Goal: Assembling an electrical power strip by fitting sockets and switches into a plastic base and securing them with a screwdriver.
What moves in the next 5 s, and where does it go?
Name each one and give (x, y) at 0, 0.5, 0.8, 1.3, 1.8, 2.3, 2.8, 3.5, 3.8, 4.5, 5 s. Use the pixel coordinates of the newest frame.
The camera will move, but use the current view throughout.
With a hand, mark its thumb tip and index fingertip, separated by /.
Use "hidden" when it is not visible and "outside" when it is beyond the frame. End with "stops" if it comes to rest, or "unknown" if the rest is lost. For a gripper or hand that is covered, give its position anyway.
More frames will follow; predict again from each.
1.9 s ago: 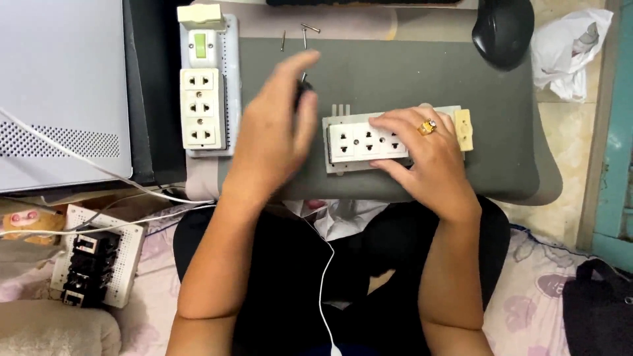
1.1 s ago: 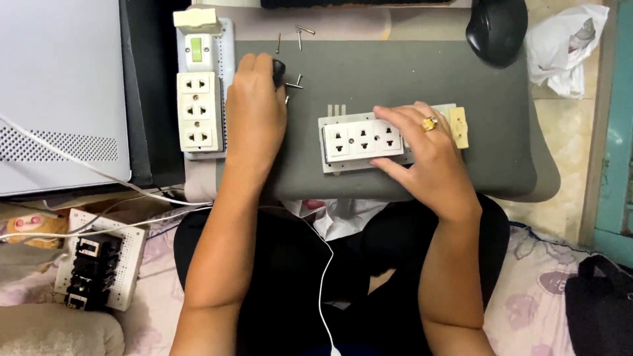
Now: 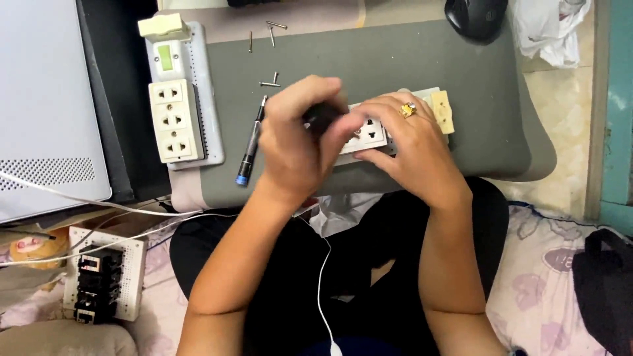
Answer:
black screwdriver: (324, 117) (353, 116) (358, 112) (366, 106) (368, 107) (370, 109) (372, 110) (349, 124) (337, 131) (275, 187) (297, 166)
left hand: (360, 117)/(343, 104) (389, 107)/(367, 93) (418, 95)/(383, 73) (392, 108)/(397, 84) (387, 103)/(397, 95) (403, 120)/(400, 104) (382, 110)/(399, 95) (377, 111)/(397, 91) (327, 125)/(340, 104) (260, 171)/(266, 160) (278, 153)/(271, 142)
right hand: (355, 154)/(359, 111) (352, 151)/(361, 116) (359, 148)/(368, 119) (353, 148)/(364, 118) (355, 155)/(364, 110) (354, 153)/(363, 110) (356, 157)/(364, 111) (353, 156)/(359, 107) (450, 137)/(457, 99) (583, 243)/(586, 250) outside

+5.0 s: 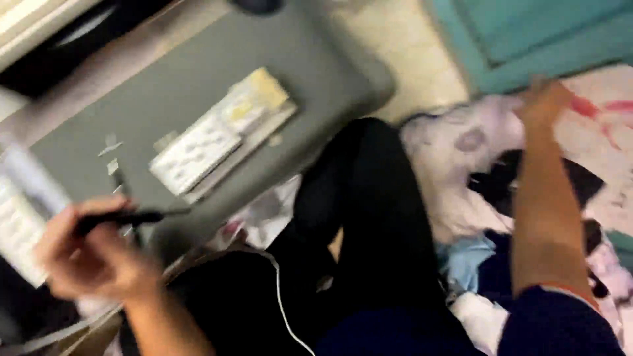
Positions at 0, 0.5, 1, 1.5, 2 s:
black screwdriver: (129, 218) (140, 218) (140, 217) (133, 213) (100, 212)
left hand: (93, 220)/(75, 216) (109, 224)/(89, 214) (110, 221)/(88, 211) (100, 221)/(80, 210) (80, 216)/(69, 199)
right hand: (530, 76)/(533, 93) (527, 83)/(534, 77) (462, 106)/(467, 109) (474, 117)/(476, 111) (475, 101)/(494, 99)

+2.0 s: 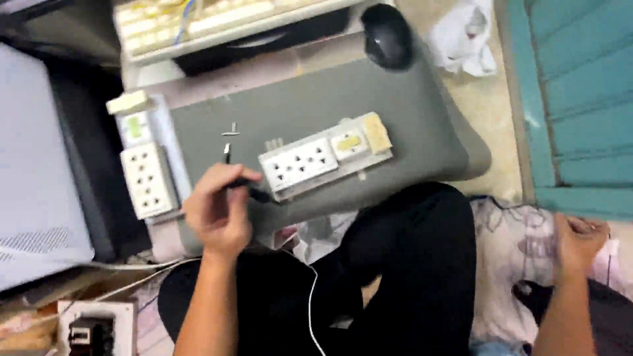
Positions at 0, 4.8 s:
left hand: (237, 188)/(238, 172) (299, 203)/(275, 164)

